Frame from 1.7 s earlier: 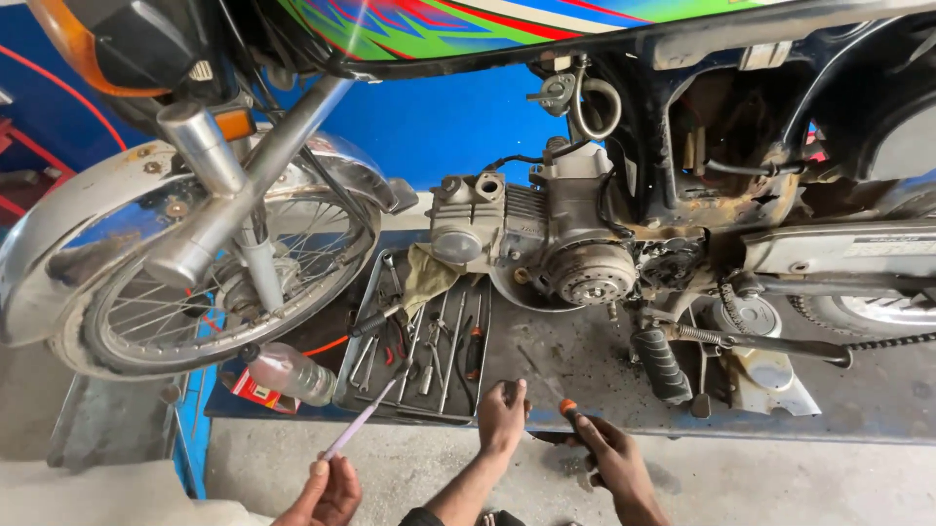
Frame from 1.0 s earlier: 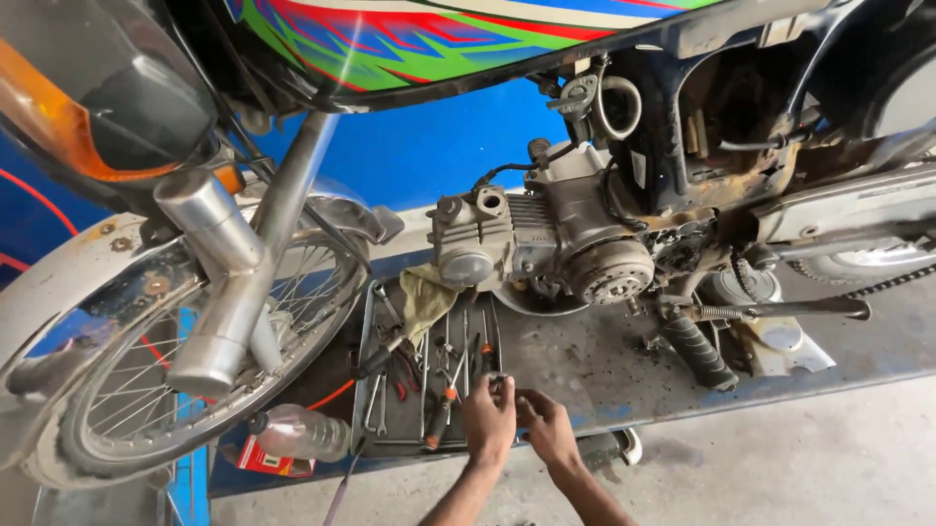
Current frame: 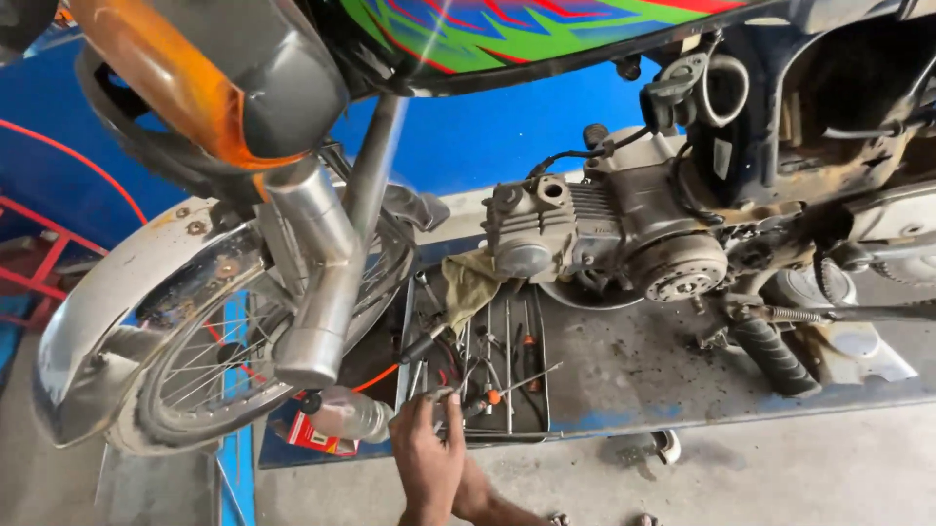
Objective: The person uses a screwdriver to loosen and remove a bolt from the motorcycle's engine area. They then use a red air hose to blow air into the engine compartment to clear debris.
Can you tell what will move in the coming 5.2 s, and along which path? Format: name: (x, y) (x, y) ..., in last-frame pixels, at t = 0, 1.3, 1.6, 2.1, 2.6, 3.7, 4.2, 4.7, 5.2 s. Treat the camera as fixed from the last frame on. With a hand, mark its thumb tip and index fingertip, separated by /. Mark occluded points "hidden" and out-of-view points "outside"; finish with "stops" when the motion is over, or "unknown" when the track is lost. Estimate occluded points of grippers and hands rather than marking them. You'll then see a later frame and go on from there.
thin metal rod tool: hidden (641, 361) (707, 381) (715, 382) (651, 358) hidden hidden hidden hidden
round metal bowl of parts: (588, 292) (588, 292) (592, 291) (602, 301) (621, 353) (634, 345) stops
red air hose with blow gun: (418, 346) (418, 346) (418, 346) (418, 346) (418, 346) (400, 346) (330, 376) (222, 477) (399, 512)
left hand: (450, 401)/(448, 399) (588, 389)/(589, 379) (596, 291)/(595, 304) (603, 328)/(608, 329) (598, 409)/(596, 406) (292, 460)/(293, 454) (289, 456)/(293, 450) (264, 469)/(274, 459) outside

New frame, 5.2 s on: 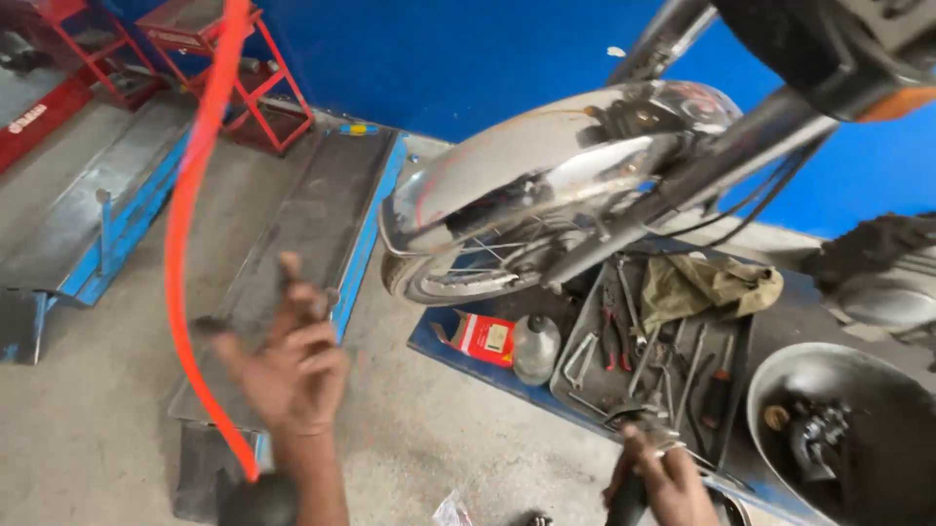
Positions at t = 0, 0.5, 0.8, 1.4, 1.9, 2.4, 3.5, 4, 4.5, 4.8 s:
red air hose with blow gun: (636, 475) outside outside outside outside outside outside outside (820, 464) (720, 362)
left hand: (218, 340)/(296, 267) (752, 413)/(776, 485) outside outside (931, 487)/outside (902, 467)/outside (840, 451)/(865, 517) (805, 448)/(832, 500) (574, 326)/(587, 318) (649, 158)/(591, 124)
right hand: (632, 474)/(625, 432) outside outside outside outside outside outside outside (920, 417)/(878, 422) (733, 358)/(718, 357)

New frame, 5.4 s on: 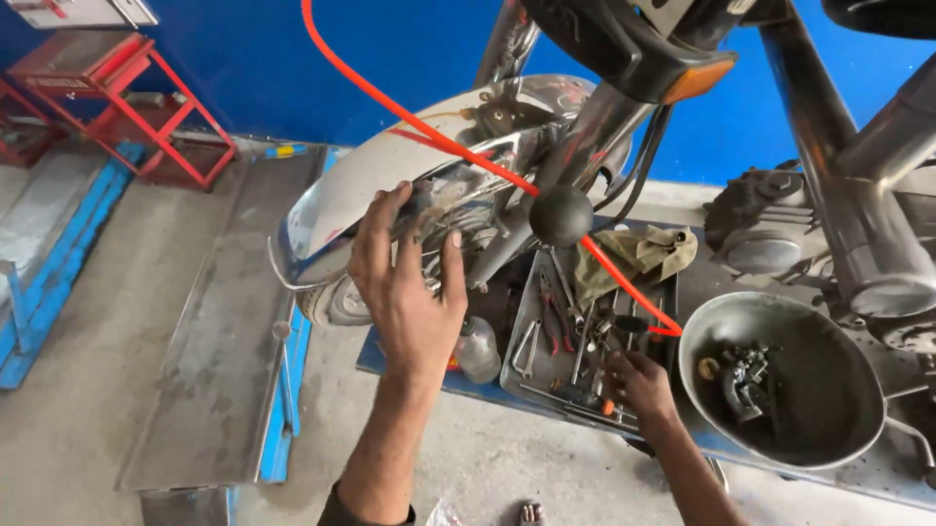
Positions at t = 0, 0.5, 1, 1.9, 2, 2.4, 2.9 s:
left hand: (458, 234)/(436, 208) (566, 369)/(566, 352) (650, 425)/(637, 420) (761, 415)/(750, 413) (760, 417)/(752, 413) (748, 420)/(745, 419) (750, 425)/(750, 422)
right hand: (614, 355)/(605, 361) (631, 401)/(624, 399) (738, 432)/(737, 429) (814, 408)/(810, 403) (803, 410)/(798, 410) (812, 402)/(805, 410) (798, 399)/(795, 410)

